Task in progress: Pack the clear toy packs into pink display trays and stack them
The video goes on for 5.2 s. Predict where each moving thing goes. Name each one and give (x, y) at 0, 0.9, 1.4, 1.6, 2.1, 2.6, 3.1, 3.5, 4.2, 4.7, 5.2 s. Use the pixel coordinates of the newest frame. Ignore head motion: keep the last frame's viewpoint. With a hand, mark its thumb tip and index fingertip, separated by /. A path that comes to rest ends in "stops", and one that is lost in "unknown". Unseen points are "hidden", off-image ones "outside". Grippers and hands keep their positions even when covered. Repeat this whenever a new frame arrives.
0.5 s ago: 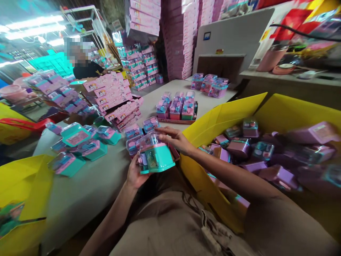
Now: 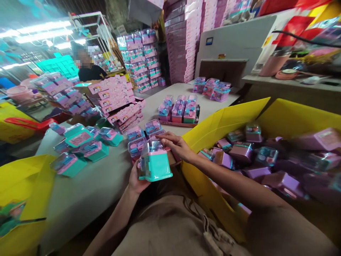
teal toy pack with clear lid: (155, 161) (162, 147) (162, 150) (159, 154) stops
teal toy pack with clear lid: (79, 136) (79, 136) (79, 136) (79, 136) (79, 136) (79, 137) (91, 156) (117, 174) (131, 155) (138, 157) (136, 159)
pink display tray of toy packs: (143, 142) (143, 142) (149, 154) (144, 153) (142, 152) (142, 152) (142, 152) (142, 152) (145, 161) (148, 156) (145, 152)
right hand: (163, 140)/(154, 136) (169, 157)/(165, 135) (164, 153)/(154, 143) (166, 145)/(161, 133) (170, 149)/(168, 139) (169, 140)/(163, 130) (166, 145)/(157, 142) (118, 164)/(116, 169) (129, 160)/(125, 140) (141, 162)/(136, 149) (147, 148)/(142, 140)

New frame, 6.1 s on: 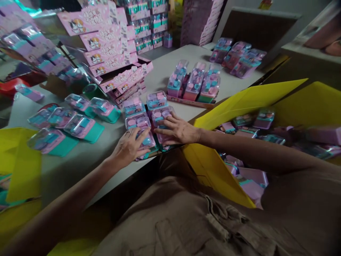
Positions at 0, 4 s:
pink display tray of toy packs: (152, 128) (169, 29)
pink display tray of toy packs: (194, 85) (171, 46)
left hand: (147, 147)/(149, 128) (149, 101)/(151, 100)
right hand: (163, 144)/(154, 130) (183, 41)/(182, 42)

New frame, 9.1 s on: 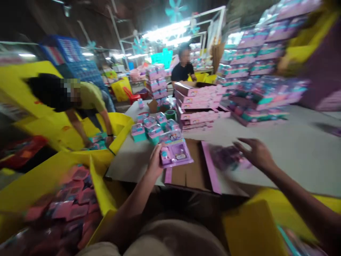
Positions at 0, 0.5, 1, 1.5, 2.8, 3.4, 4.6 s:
pink display tray with brown inside: (191, 167) (191, 167) (191, 167) (191, 167) (191, 167) (191, 167) (181, 173)
purple toy pack with clear lid: (194, 150) (209, 144) (209, 147) (206, 148) (185, 154) (183, 150) (189, 145)
purple toy pack with clear lid: (230, 157) (255, 159) stops
right hand: (227, 136)/(227, 139) (226, 146)/(218, 130) (227, 147)/(212, 139) (217, 146)/(209, 148) (198, 158)/(196, 152) (196, 156)/(193, 145) (199, 164)/(201, 153)

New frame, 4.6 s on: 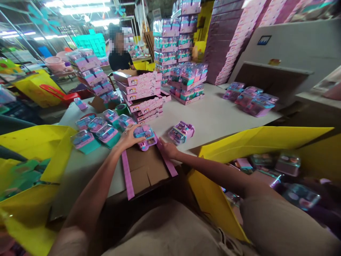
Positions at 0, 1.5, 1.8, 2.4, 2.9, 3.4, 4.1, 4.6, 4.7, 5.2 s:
purple toy pack with clear lid: (181, 132) (181, 134) (183, 135) (132, 155) (116, 143) (118, 144) (123, 144) (126, 141) stops
left hand: (145, 138)/(142, 127) (180, 136)/(172, 133) (177, 138)/(169, 130) (128, 145)/(128, 141) (122, 156)/(124, 156) (121, 157)/(123, 152) (123, 157)/(123, 150) (134, 146)/(132, 129) (133, 146)/(134, 130) (131, 142)/(121, 129)
right hand: (159, 150)/(159, 139) (188, 128)/(187, 133) unknown

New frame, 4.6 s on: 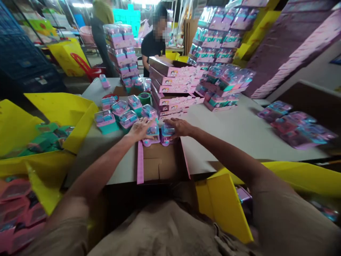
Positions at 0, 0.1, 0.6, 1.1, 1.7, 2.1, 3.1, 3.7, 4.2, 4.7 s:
pink display tray with brown inside: (162, 160) (162, 160) (162, 160) (162, 159) (163, 158) (159, 159) (160, 156) (158, 160) (156, 155) (156, 154)
purple toy pack with clear lid: (168, 133) (170, 132) (171, 133) (171, 133) (170, 133) (171, 132) (174, 132) (184, 139) stops
purple toy pack with clear lid: (151, 133) (152, 132) (151, 133) (152, 131) (152, 131) (152, 128) (153, 128) (163, 125) stops
left hand: (154, 139)/(155, 121) (152, 139)/(157, 122) (153, 134)/(145, 119) (140, 145)/(139, 147) (171, 134)/(176, 118) (171, 132)/(174, 118) (174, 132)/(176, 120) (173, 174)/(179, 156) (166, 170)/(175, 162) (169, 170)/(178, 163)
right hand: (169, 139)/(164, 120) (170, 138)/(165, 120) (169, 132)/(171, 112) (179, 144)/(180, 141) (181, 134)/(180, 138) (175, 134)/(178, 135) (179, 131)/(176, 127) (190, 149)/(187, 142) (193, 153)/(188, 150) (191, 151)/(186, 153)

